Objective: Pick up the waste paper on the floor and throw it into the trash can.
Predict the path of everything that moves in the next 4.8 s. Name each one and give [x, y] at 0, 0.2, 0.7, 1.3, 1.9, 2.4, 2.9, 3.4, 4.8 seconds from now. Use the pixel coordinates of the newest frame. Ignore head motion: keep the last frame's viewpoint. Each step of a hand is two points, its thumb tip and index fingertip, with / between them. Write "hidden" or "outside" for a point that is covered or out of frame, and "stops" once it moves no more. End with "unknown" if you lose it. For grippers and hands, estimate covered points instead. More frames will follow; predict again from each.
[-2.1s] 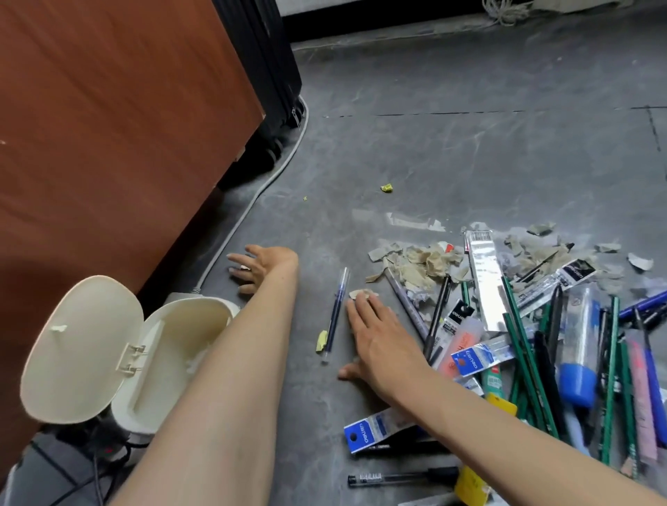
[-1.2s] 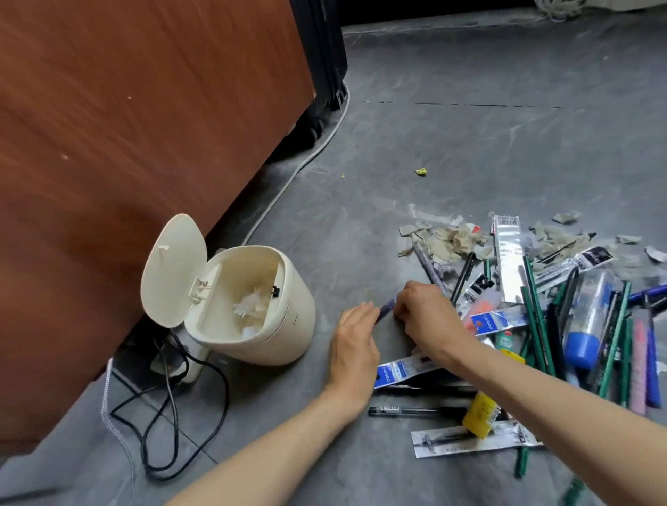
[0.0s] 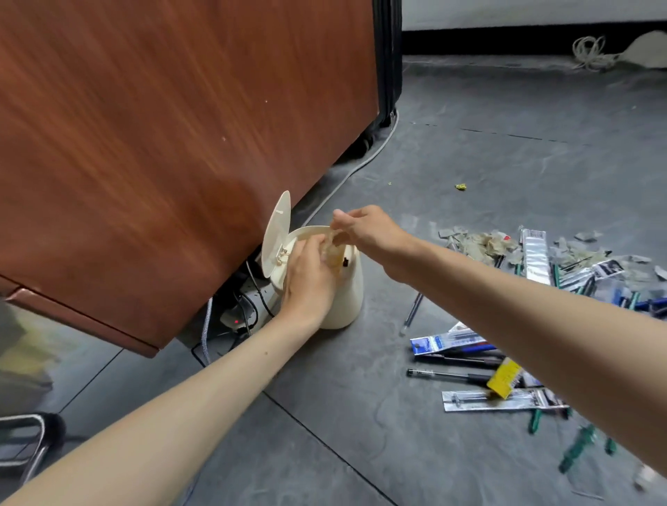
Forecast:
pink pen: hidden hidden hidden hidden [657, 358] [657, 358] [643, 346] outside outside
slim blue pen: hidden hidden hidden hidden outside outside [662, 344] outside outside
peach pen: hidden [664, 451] [664, 451] [664, 451] [664, 451] [664, 451] [646, 425] [631, 402] hidden
left hand: [324, 250]/[329, 234] [327, 258]/[306, 233] [339, 279]/[341, 266] [531, 424]/[554, 395] [645, 463]/[656, 463] outside outside outside outside
right hand: [333, 210]/[334, 237] [344, 205]/[338, 236] [406, 203]/[383, 239] [596, 365]/[592, 386] outside outside outside outside outside

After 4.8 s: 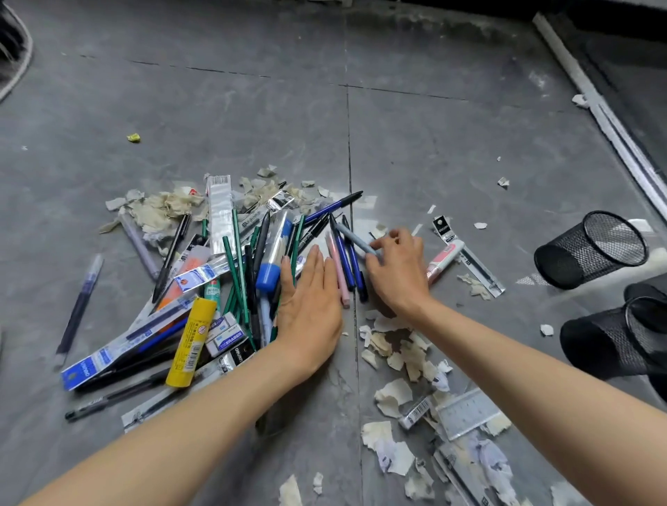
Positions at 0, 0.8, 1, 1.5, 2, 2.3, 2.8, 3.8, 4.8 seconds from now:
heap of torn paper scraps: [398, 376] [381, 390] [386, 385] [394, 371] stops
gray-blue pen: [357, 241] [347, 258] stops
red and white correction pen: [443, 261] [443, 261] [443, 261] [443, 261] [443, 261] [443, 261] [400, 236] [323, 266] [323, 266]
refill packet with black header: [469, 257] [469, 257] [469, 257] [469, 257] [469, 257] [463, 251] [461, 244] hidden [357, 269]
left hand: [332, 296]/[329, 245] [348, 365]/[368, 342] [368, 341]/[383, 312] [428, 274]/[420, 266] [406, 257]/[415, 246] [422, 262]/[413, 254] [402, 243]/[395, 264] [388, 263]/[390, 245] [452, 213]/[462, 203]
right hand: [371, 249]/[372, 244] [369, 326]/[375, 309] [404, 333]/[393, 327] [444, 280]/[450, 256] [447, 280]/[438, 285] [466, 264]/[478, 253] [461, 263]/[466, 260] [419, 246]/[416, 228] [442, 240]/[447, 223]

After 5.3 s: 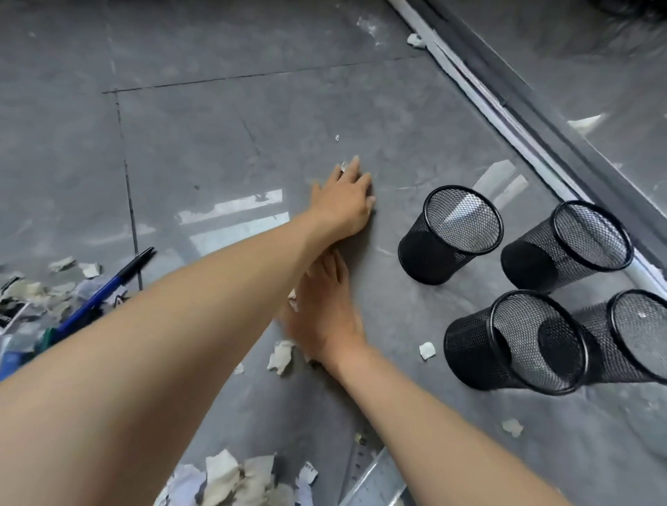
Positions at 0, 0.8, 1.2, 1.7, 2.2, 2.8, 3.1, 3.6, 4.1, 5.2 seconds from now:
heap of torn paper scraps: [242, 480] [242, 480] [242, 480] [253, 497] outside outside outside outside outside outside
ruler sleeve with red label: [375, 483] [375, 483] [375, 483] [375, 483] [375, 483] [375, 483] [375, 483] [375, 483] [375, 483] outside
clear plastic ruler: [359, 461] [359, 461] [359, 461] [359, 461] [359, 461] [359, 461] [359, 461] [359, 461] [359, 461] [357, 443]
left hand: [370, 196]/[366, 174] [267, 275]/[294, 262] [273, 373]/[296, 352] [226, 464]/[240, 382] outside/[164, 455] outside outside outside outside [359, 449]/[320, 421]
right hand: [275, 285]/[288, 261] [297, 280]/[294, 277] [377, 332]/[401, 313] [241, 414]/[258, 351] [231, 402]/[244, 338] outside/[151, 478] outside outside outside [380, 479]/[418, 482]

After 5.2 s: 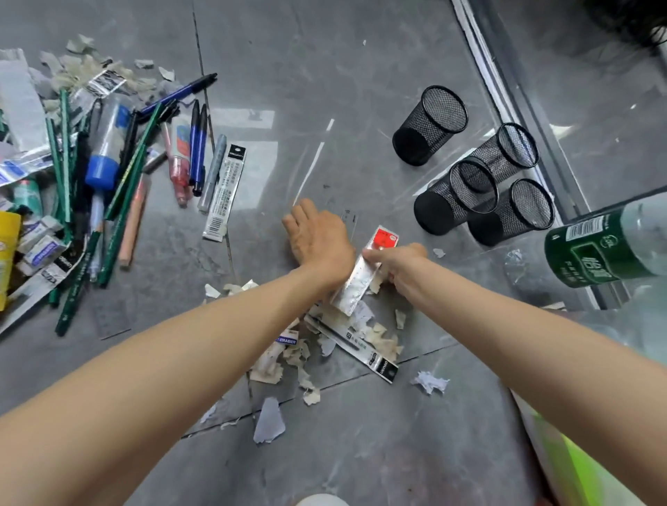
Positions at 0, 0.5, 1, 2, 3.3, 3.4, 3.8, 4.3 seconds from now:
heap of torn paper scraps: [276, 349] [276, 349] [276, 349] [276, 349] [276, 349] [310, 334] [326, 337] [329, 350]
long refill packet with black end: [352, 343] [352, 343] [352, 343] [354, 350] [247, 198] stops
ruler sleeve with red label: [365, 270] [392, 261] [319, 255] [235, 182] [241, 194] stops
clear plastic ruler: [348, 227] [352, 218] [317, 236] hidden hidden hidden hidden hidden
left hand: [346, 239]/[322, 221] [355, 206]/[345, 208] [316, 242]/[323, 222] [238, 207]/[250, 162] [272, 239]/[268, 216] [311, 265]/[304, 241] [358, 270]/[357, 233] [367, 296]/[374, 267]
right hand: [356, 256]/[378, 261] [380, 230]/[374, 226] [348, 184]/[303, 213] [325, 340]/[336, 318] [371, 269]/[385, 253] [387, 266]/[410, 247] [401, 249]/[425, 238] [421, 282]/[444, 264]

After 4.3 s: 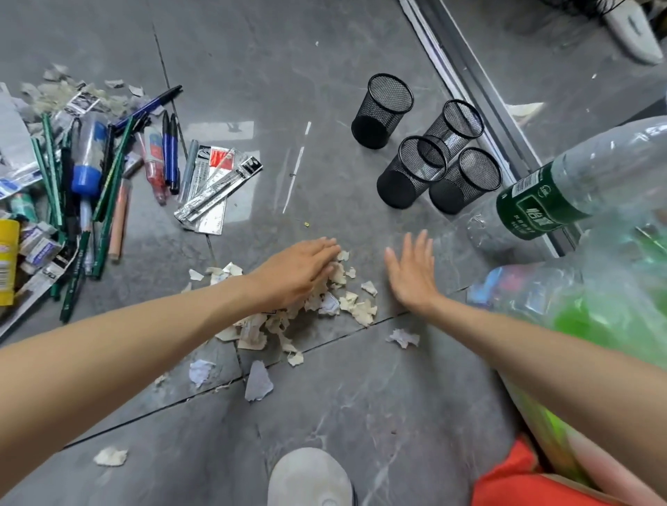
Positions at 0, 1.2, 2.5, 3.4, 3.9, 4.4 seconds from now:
heap of torn paper scraps: [297, 303] [254, 289] [242, 309] [240, 300] [248, 295] [251, 296]
left hand: [335, 263]/[342, 238] [303, 322]/[301, 290] [248, 369]/[215, 276] [258, 355]/[208, 256] [262, 326]/[233, 252] [248, 310]/[244, 308]
right hand: [388, 249]/[409, 233] [333, 277]/[339, 244] [280, 362]/[268, 264] [255, 348]/[260, 239] [250, 318]/[252, 247] [267, 311]/[271, 297]

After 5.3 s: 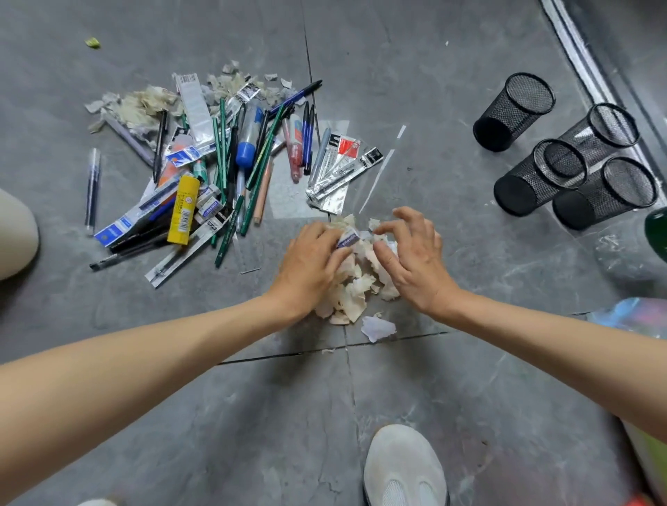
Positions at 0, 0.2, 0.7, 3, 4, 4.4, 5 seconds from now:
heap of torn paper scraps: [357, 273] [337, 273] [339, 273] outside outside outside outside
small white and blue eraser: [347, 240] [302, 228] [282, 212] stops
left hand: [348, 243]/[345, 237] [302, 228]/[301, 220] [331, 275]/[322, 226] outside outside outside [85, 198]/[106, 158]
right hand: [376, 241]/[375, 231] [365, 252]/[368, 224] [338, 256]/[332, 227] unknown

